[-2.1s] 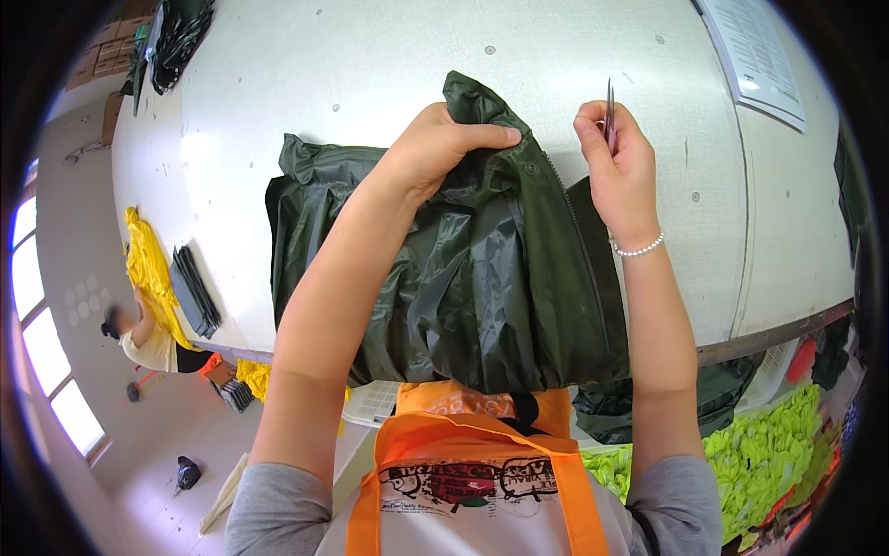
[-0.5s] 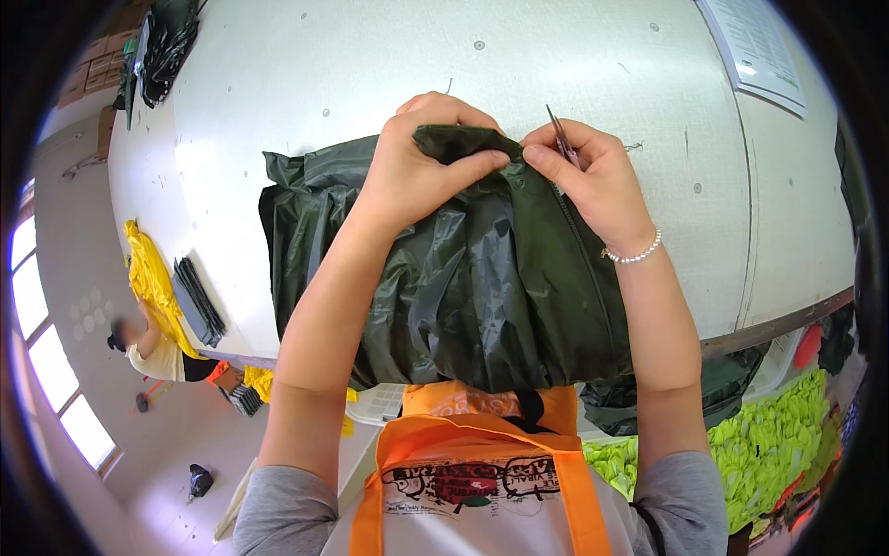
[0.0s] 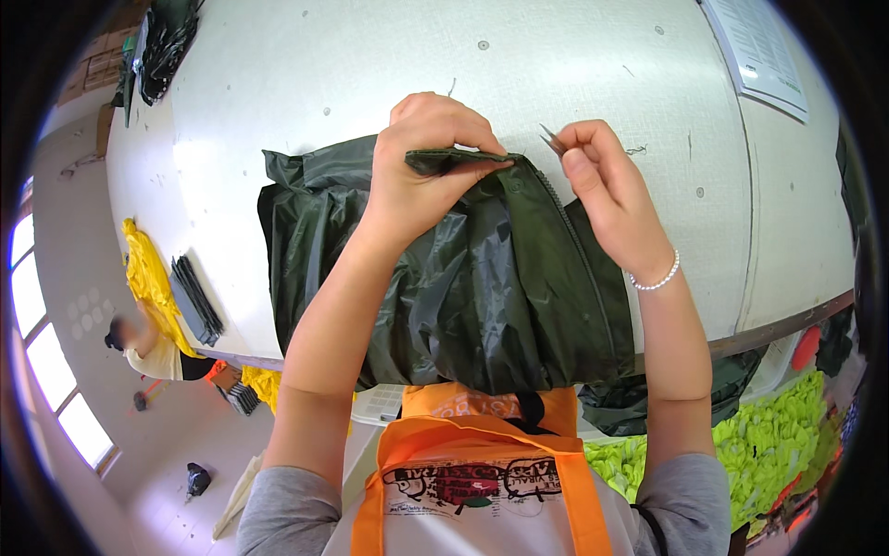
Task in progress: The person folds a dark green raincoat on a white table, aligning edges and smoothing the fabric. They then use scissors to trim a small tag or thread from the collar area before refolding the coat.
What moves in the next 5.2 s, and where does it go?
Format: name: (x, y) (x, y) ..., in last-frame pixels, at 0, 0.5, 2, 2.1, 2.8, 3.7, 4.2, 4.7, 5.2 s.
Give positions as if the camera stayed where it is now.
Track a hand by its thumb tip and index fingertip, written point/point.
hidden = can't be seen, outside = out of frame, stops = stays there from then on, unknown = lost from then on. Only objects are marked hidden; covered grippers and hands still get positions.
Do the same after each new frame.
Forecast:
dark green raincoat: (465, 274) (460, 275) (412, 491) (417, 498) outside (310, 249) (401, 225) (375, 252) (329, 300)
small thread snip scissors: (557, 145) (536, 160) (742, 166) stops
left hand: (490, 164)/(488, 153) (492, 162)/(490, 151) outside outside outside unknown
right hand: (559, 151)/(560, 154) (541, 168)/(550, 171) (447, 379)/(444, 345) (504, 446)/(508, 430) unknown

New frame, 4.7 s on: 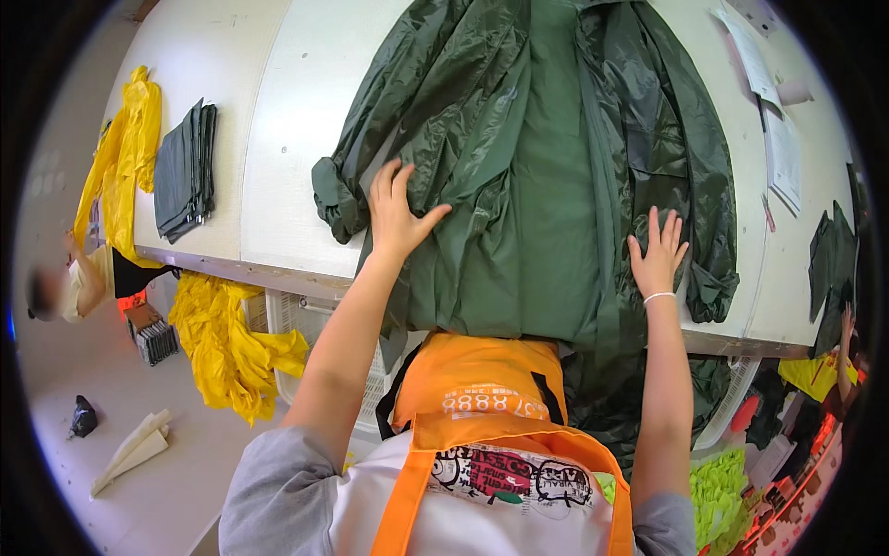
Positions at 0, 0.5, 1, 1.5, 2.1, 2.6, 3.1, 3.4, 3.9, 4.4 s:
dark green raincoat: (542, 167) (557, 163) (581, 175) (572, 168) (588, 171) (587, 187) (586, 188) (577, 175) (558, 197) (560, 195)
left hand: (439, 203)/(407, 164) (457, 247)/(449, 245) (514, 251)/(536, 255) (521, 254)/(520, 252) (570, 268)/(566, 266) (559, 275)/(560, 273) (559, 280)/(556, 278) (543, 287)/(533, 290) (524, 358)/(521, 358) (460, 337)/(465, 356)
right hand: (633, 237)/(653, 206) (488, 242)/(488, 239) (536, 247)/(546, 248) (613, 273)/(620, 264) (570, 291)/(569, 290) (578, 292)/(576, 290) (574, 292)/(572, 290) (566, 297)/(570, 298) (563, 176)/(563, 173) (641, 203)/(649, 211)

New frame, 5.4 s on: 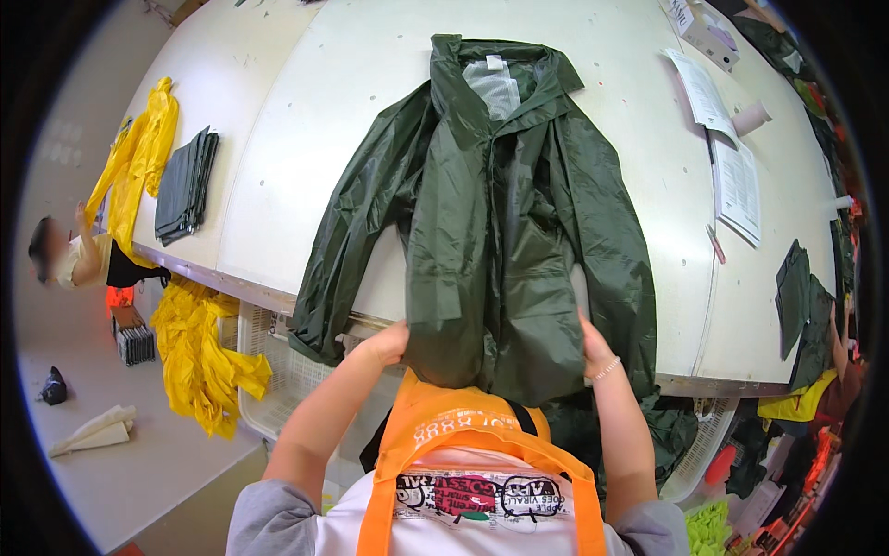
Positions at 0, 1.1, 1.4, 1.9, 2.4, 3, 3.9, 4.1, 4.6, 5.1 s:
dark green raincoat: (497, 229) (475, 227) (471, 206) (465, 173) (475, 168) (469, 163) (478, 165) (476, 165) (470, 159) (459, 170)
left hand: (437, 331)/(449, 327) (379, 220)/(341, 207) (352, 170)/(320, 165) (328, 141)/(297, 139) (470, 100)/(465, 72) (466, 91)/(463, 68) (481, 72)/(459, 74) (485, 76)/(464, 77) (488, 70)/(482, 80) (471, 73)/(464, 77)
right hand: (576, 308)/(547, 315) (608, 248)/(624, 240) (637, 206)/(667, 212) (662, 179)/(676, 185) (517, 76)/(530, 62) (479, 154)/(481, 152) (497, 82)/(510, 83) (491, 77)/(496, 79) (489, 79)/(492, 77) (476, 103)/(489, 86)

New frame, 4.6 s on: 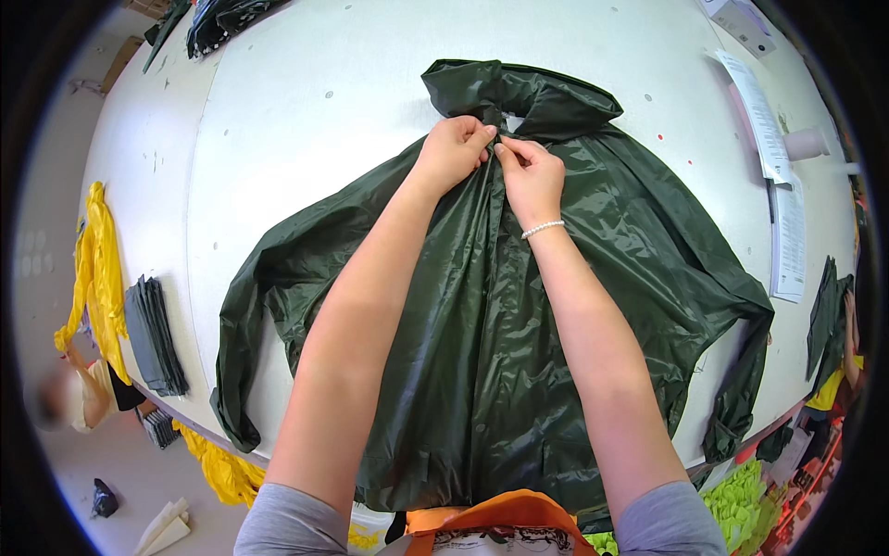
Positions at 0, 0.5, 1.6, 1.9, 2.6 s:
dark green raincoat: (490, 299) (478, 321) (491, 315) (483, 334) (485, 361)
left hand: (493, 128)/(486, 145) (468, 145)/(456, 149) (483, 261)/(482, 273) (476, 359)/(456, 363) (463, 397)/(463, 415)
right hand: (498, 146)/(501, 140) (487, 202)/(503, 165) (491, 285)/(496, 290) (483, 352)/(494, 349) (466, 423)/(485, 423)

